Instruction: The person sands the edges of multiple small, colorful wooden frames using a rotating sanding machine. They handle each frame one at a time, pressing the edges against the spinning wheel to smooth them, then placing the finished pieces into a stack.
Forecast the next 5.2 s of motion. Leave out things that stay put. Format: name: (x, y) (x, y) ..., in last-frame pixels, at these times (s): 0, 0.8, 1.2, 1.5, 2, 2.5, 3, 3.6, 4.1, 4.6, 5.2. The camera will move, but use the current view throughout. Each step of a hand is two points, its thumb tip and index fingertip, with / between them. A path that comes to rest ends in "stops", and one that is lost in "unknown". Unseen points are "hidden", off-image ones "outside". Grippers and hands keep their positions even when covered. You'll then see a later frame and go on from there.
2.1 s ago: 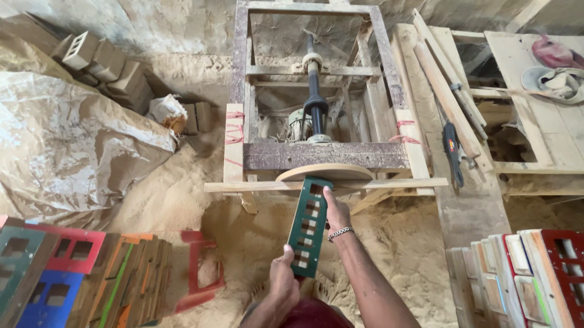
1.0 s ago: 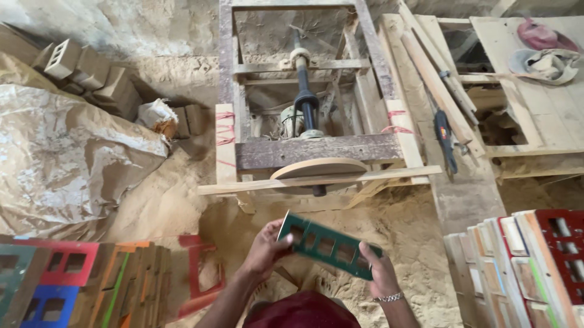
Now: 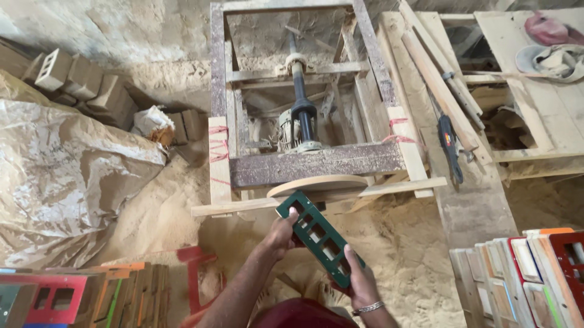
green wooden frame: (320, 239) (322, 245) (309, 268) (298, 246) (299, 243) (272, 223) (329, 262) (300, 214) (295, 194) (320, 187) (389, 188)
left hand: (293, 208)/(308, 211) (304, 214)/(305, 211) (305, 251)/(298, 246) (268, 269)/(277, 274) (279, 265)/(294, 269) (238, 225)/(243, 236) (297, 294)/(292, 283) (276, 226)/(278, 220) (274, 198)/(275, 198) (303, 190)/(305, 191) (364, 198)/(372, 194)
right hand: (349, 245)/(338, 254) (346, 262)/(348, 260) (336, 235)/(325, 232) (322, 208)/(314, 213) (314, 200)/(310, 209) (312, 208)/(301, 214) (393, 258)/(368, 241) (348, 206)/(331, 208) (339, 188)/(327, 194) (366, 182)/(354, 187) (441, 181)/(423, 174)

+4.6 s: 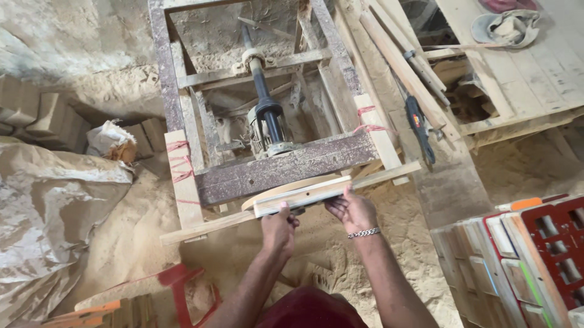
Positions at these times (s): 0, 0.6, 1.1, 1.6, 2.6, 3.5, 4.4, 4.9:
green wooden frame: (302, 197) (376, 196) (474, 277) outside outside hidden hidden hidden
green wooden frame: hidden hidden hidden hidden hidden outside (317, 278) (256, 223)
left hand: (285, 203)/(287, 204) (348, 208)/(355, 201) (386, 278)/(395, 270) (510, 250)/(509, 226) (300, 257)/(304, 261) outside (285, 291)/(281, 284) (231, 233)/(235, 233)
right hand: (348, 186)/(337, 192) (422, 175)/(403, 169) (491, 311)/(487, 283) outside outside (310, 281)/(304, 257) (355, 273)/(347, 263) (301, 208)/(290, 225)

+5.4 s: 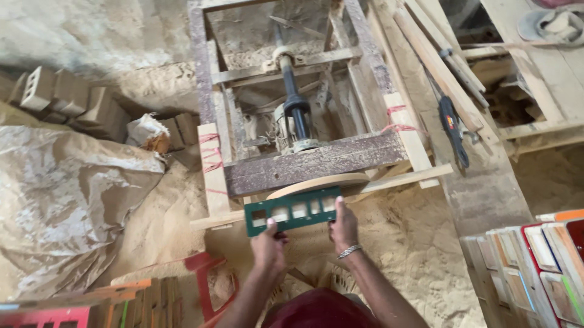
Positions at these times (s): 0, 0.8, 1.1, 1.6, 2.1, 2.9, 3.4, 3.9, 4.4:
green wooden frame: (293, 210) (387, 223) (365, 276) (301, 264) (320, 248) (366, 279) (279, 234) (268, 219) (337, 207)
left hand: (272, 223)/(276, 225) (358, 239)/(357, 233) (332, 308)/(300, 264) (285, 237)/(298, 240) (305, 225)/(312, 230) (338, 260)/(334, 246) (254, 244)/(251, 236) (244, 228)/(244, 223) (318, 216)/(315, 213)
right hand: (340, 199)/(334, 217) (442, 221)/(423, 216) (393, 276)/(391, 251) (309, 233)/(295, 243) (324, 216)/(314, 231) (358, 252)/(361, 248) (328, 229)/(320, 249) (314, 206)/(311, 229) (387, 194)/(380, 211)

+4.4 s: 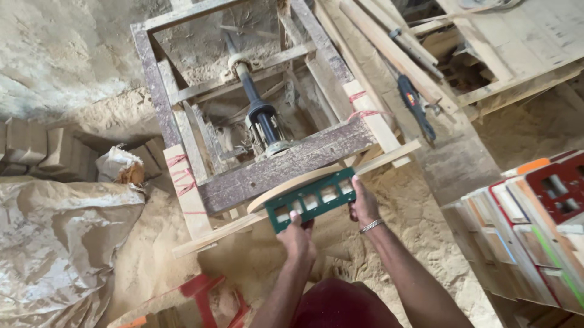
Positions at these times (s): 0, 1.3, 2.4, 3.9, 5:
green wooden frame: (311, 200) (295, 252) (359, 214) (310, 240) (316, 286)
left hand: (294, 212)/(292, 210) (275, 234)/(288, 237) (345, 198)/(342, 203) (276, 213)/(290, 217) (320, 255)/(311, 238)
right hand: (356, 177)/(352, 195) (293, 222)/(294, 242) (359, 188)/(351, 198) (344, 245)/(324, 264) (335, 253)/(327, 244)

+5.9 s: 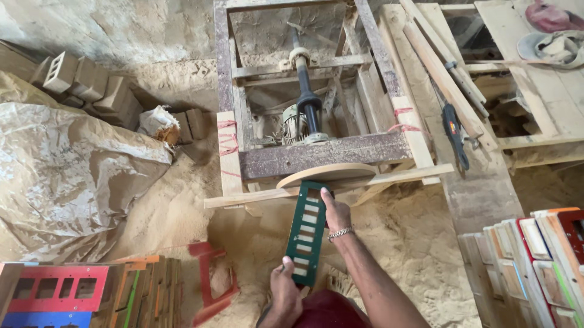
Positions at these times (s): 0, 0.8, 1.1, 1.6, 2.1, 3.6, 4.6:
green wooden frame: (308, 232) (341, 253) (354, 213) (343, 221) (342, 202) (321, 230) (326, 245)
left hand: (287, 257)/(301, 260) (303, 253)/(294, 235) (324, 209)/(329, 204) (314, 203)/(324, 205) (312, 197)/(316, 196) (305, 254)/(318, 256) (299, 275)/(297, 252)
right hand: (324, 191)/(320, 207) (378, 244)/(370, 246) (387, 208)/(383, 214) (375, 222)/(366, 232) (372, 193)/(368, 205) (332, 189)/(333, 201) (376, 234)/(353, 227)

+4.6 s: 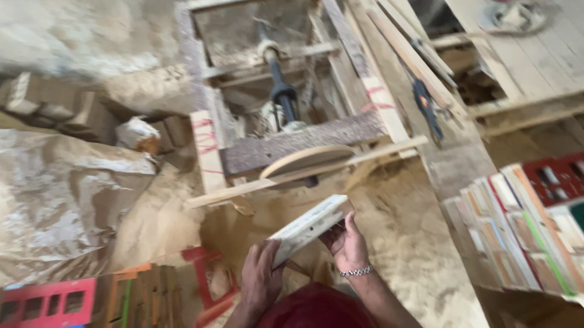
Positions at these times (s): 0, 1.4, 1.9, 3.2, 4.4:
green wooden frame: (306, 230) (302, 170) (347, 158) hidden hidden
orange wooden frame: outside outside outside outside (197, 255)
left hand: (282, 261)/(277, 240) (281, 175)/(284, 175) (322, 166)/(325, 164) (294, 242)/(299, 249) (190, 256)/(203, 250)
right hand: (353, 213)/(332, 210) (341, 160)/(333, 165) (406, 148)/(385, 152) (551, 191)/(562, 185) (291, 283)/(281, 234)

